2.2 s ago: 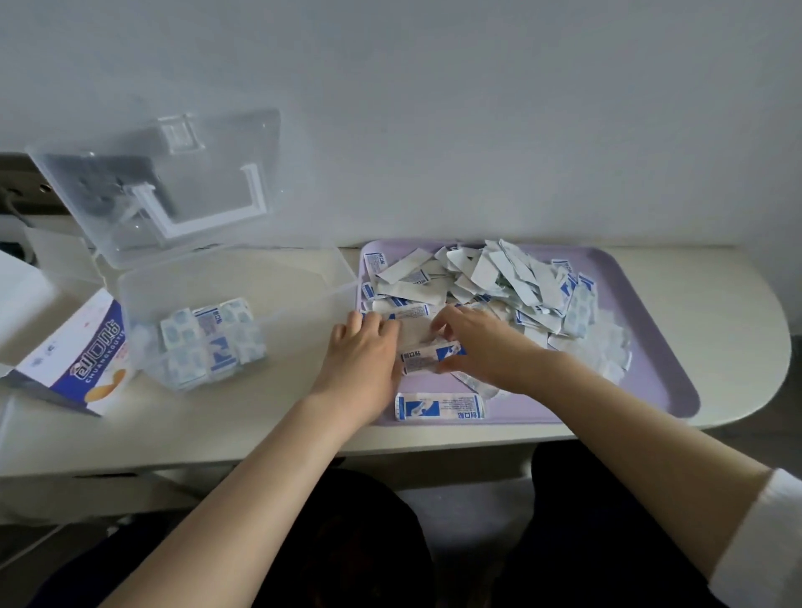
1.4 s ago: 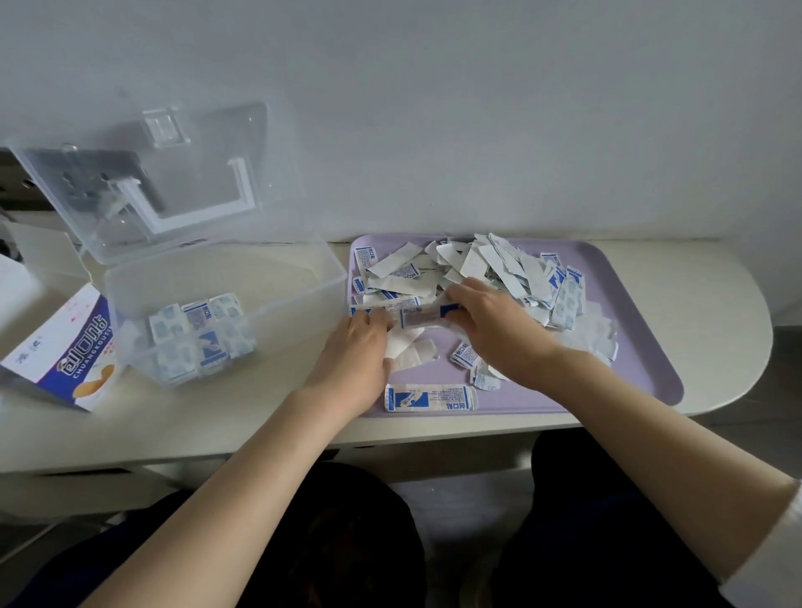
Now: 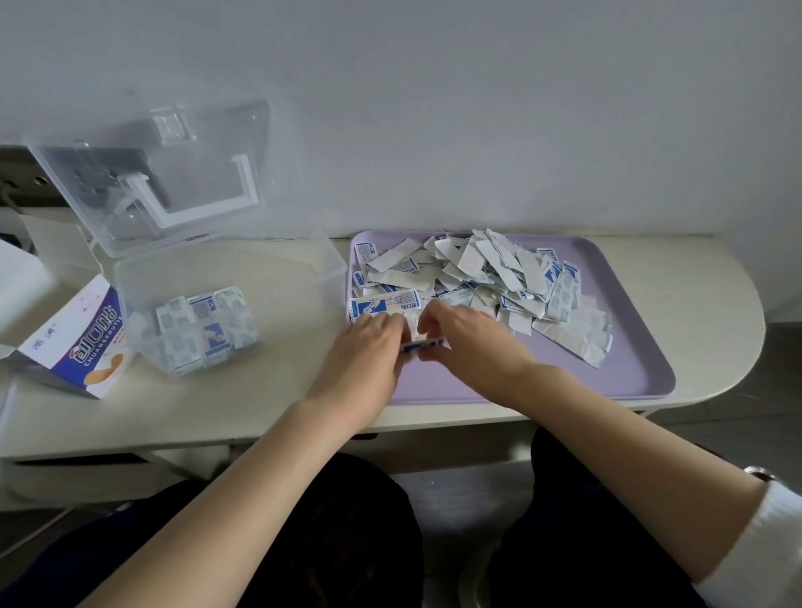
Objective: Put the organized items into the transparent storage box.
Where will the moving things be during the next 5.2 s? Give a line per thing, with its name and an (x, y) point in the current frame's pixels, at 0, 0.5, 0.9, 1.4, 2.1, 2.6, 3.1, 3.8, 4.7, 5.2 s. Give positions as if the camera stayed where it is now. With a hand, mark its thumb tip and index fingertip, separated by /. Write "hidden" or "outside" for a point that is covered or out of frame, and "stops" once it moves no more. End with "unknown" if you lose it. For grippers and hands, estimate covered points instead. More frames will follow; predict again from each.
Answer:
first stack of wrapped bandages: (420, 345) (409, 350) (409, 330) (405, 334) (379, 334) (376, 342) (353, 374) (316, 382) (304, 294) (257, 277)
left hand: (415, 340)/(408, 331) (395, 357)/(397, 319) (367, 342)/(381, 319) (371, 337)/(382, 318) (357, 335)/(356, 335) (387, 341)/(383, 307) (376, 392)/(371, 356) (337, 373)/(335, 382) (201, 315)/(201, 299) (158, 323)/(185, 303)
right hand: (416, 341)/(419, 320) (419, 360)/(401, 335) (425, 334)/(419, 312) (424, 341)/(416, 330) (379, 333)/(372, 327) (384, 340)/(365, 362) (369, 371)/(365, 404) (332, 374)/(324, 407) (308, 304)/(315, 323) (275, 285)/(288, 279)

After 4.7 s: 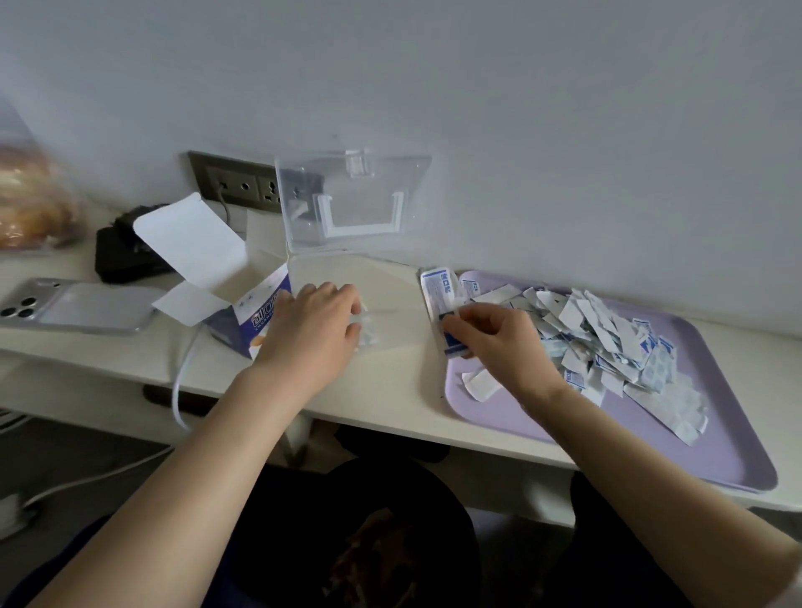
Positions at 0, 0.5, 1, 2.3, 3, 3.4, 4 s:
first stack of wrapped bandages: (444, 310) (387, 289) (379, 301) hidden (380, 315) stops
second stack of wrapped bandages: hidden hidden hidden hidden (505, 341) (504, 345) (503, 369)
left hand: (359, 309)/(358, 297) (325, 308)/(347, 297) (328, 305)/(348, 298) (382, 327)/(391, 301) (504, 354)/(498, 319) (499, 347)/(507, 341) (523, 401)/(487, 353)
right hand: (445, 319)/(444, 336) (398, 300)/(411, 296) (399, 310)/(401, 317) (454, 282)/(447, 272) (515, 356)/(510, 323) (510, 351)/(507, 324) (505, 364)/(520, 338)

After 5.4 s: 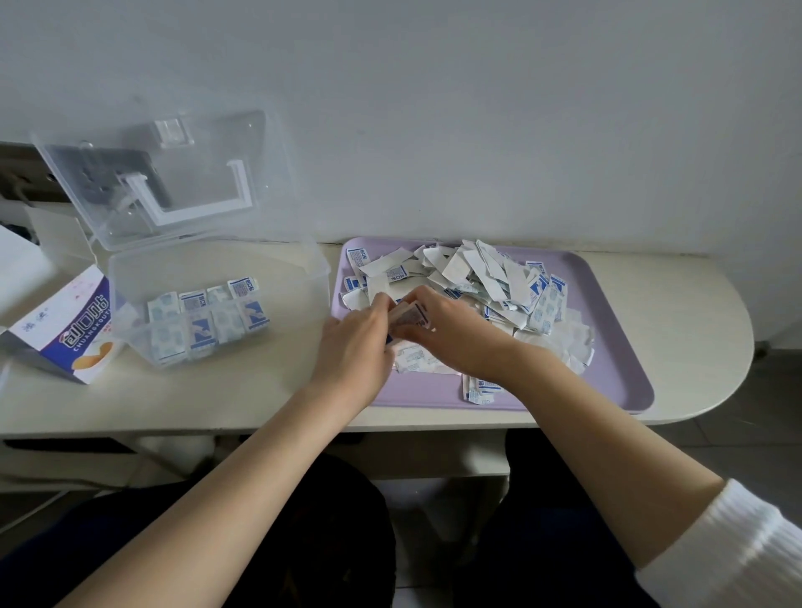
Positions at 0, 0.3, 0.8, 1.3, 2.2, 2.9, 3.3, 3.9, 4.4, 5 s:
second stack of wrapped bandages: (403, 318) (407, 333) (402, 332) (402, 349) (391, 339) (375, 330) (339, 340) (279, 344) (224, 317) (199, 292)
left hand: (385, 333)/(387, 313) (399, 356)/(396, 330) (387, 352)/(388, 335) (390, 361)/(403, 338) (362, 348)/(365, 328) (340, 336)/(355, 331) (320, 332)/(326, 344) (256, 311)/(251, 312) (181, 293)/(191, 277) (125, 317)/(123, 301)
right hand: (390, 324)/(401, 310) (409, 337)/(415, 322) (398, 323)/(406, 319) (411, 348)/(412, 320) (425, 345)/(400, 329) (404, 329)/(383, 322) (362, 322)/(351, 333) (289, 339)/(290, 357) (235, 305)/(235, 321) (209, 295)/(229, 285)

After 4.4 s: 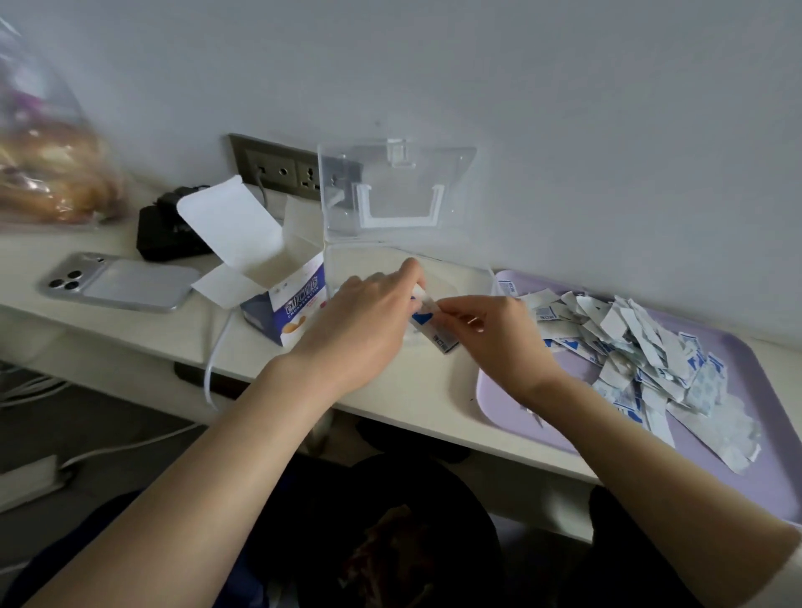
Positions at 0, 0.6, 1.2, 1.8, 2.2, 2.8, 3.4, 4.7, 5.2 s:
second stack of wrapped bandages: (431, 321) (377, 289) (368, 299) (370, 312) stops
third stack of wrapped bandages: hidden hidden hidden hidden hidden (567, 411) (594, 411) (565, 358) (567, 373)
left hand: (407, 293)/(417, 282) (350, 301)/(345, 287) (341, 303)/(348, 282) (347, 297)/(349, 279) (439, 346)/(451, 334) (554, 403)/(544, 384) (584, 416)/(556, 372) (518, 348)/(511, 354) (558, 374)/(550, 381)
right hand: (439, 313)/(432, 326) (387, 295)/(399, 289) (373, 308)/(391, 294) (374, 249)/(387, 272) (498, 322)/(498, 307) (564, 384)/(582, 359) (593, 401)/(635, 379) (589, 360)/(594, 328) (580, 373)/(573, 347)

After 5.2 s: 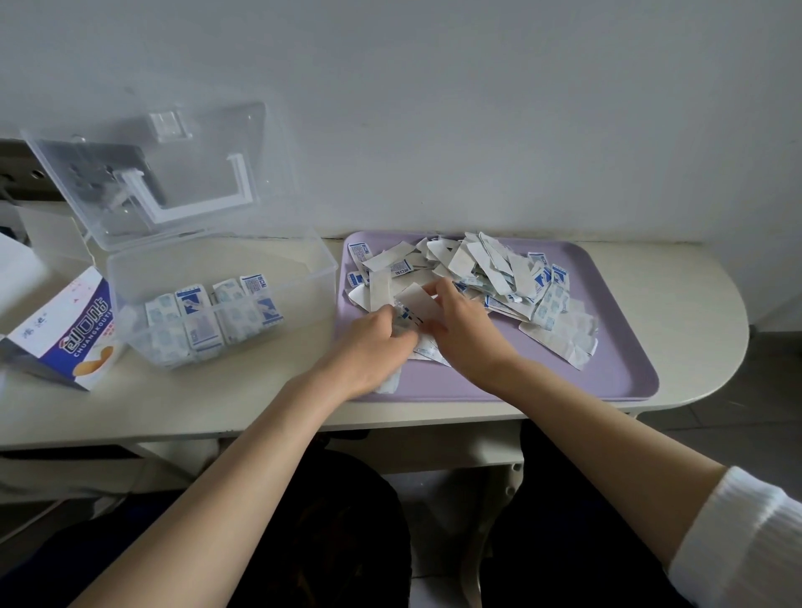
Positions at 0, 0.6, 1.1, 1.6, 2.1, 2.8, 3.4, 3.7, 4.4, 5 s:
third stack of wrapped bandages: (415, 326) (411, 330) (409, 326) (419, 335) (416, 342) (408, 339) (422, 354) (414, 361) (405, 361) (406, 367)
left hand: (408, 330)/(402, 339) (387, 326)/(390, 317) (390, 316)/(394, 305) (375, 344)/(400, 327) (386, 339)/(395, 321) (385, 337)/(394, 328) (405, 355)/(404, 338) (400, 364)/(397, 337) (394, 368)/(390, 327) (384, 368)/(386, 361)
right hand: (433, 321)/(422, 297) (423, 314)/(412, 324) (427, 333)/(415, 304) (431, 343)/(426, 311) (428, 351)/(422, 331) (419, 337)/(412, 315) (424, 356)/(419, 336) (426, 370)/(420, 332) (427, 359)/(413, 348) (425, 360)/(405, 348)

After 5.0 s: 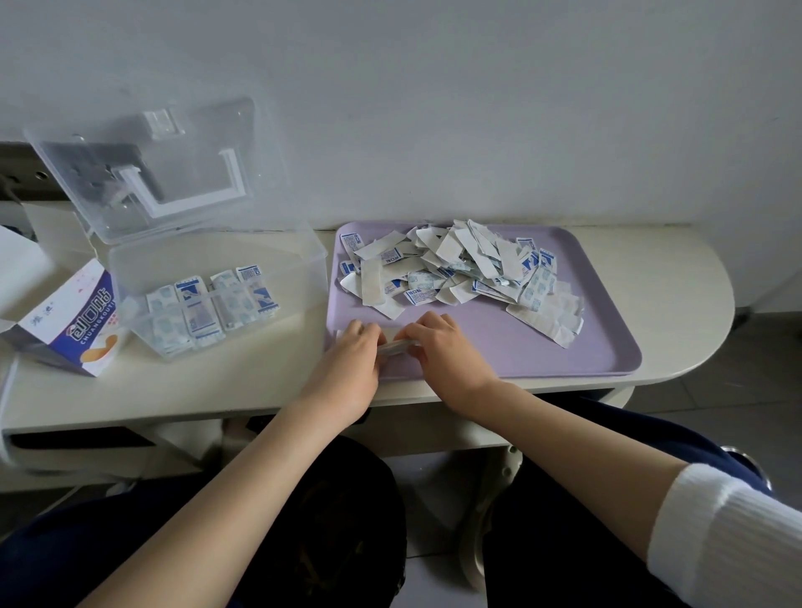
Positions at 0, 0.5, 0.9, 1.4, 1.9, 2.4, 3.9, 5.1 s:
third stack of wrapped bandages: (396, 349) (389, 330) (353, 313) (308, 329) (269, 366) (231, 331) (255, 282) (253, 306)
left hand: (376, 351)/(378, 344) (367, 336)/(355, 347) (337, 323)/(339, 330) (285, 335)/(291, 340) (228, 359)/(261, 358) (207, 320)/(210, 311) (143, 306)/(180, 283) (150, 301)/(180, 288)
right hand: (414, 342)/(395, 332) (408, 329)/(397, 337) (380, 307)/(368, 314) (356, 328)/(323, 327) (268, 364)/(283, 354) (243, 332)/(251, 329) (273, 278)/(275, 276) (229, 326)/(250, 285)

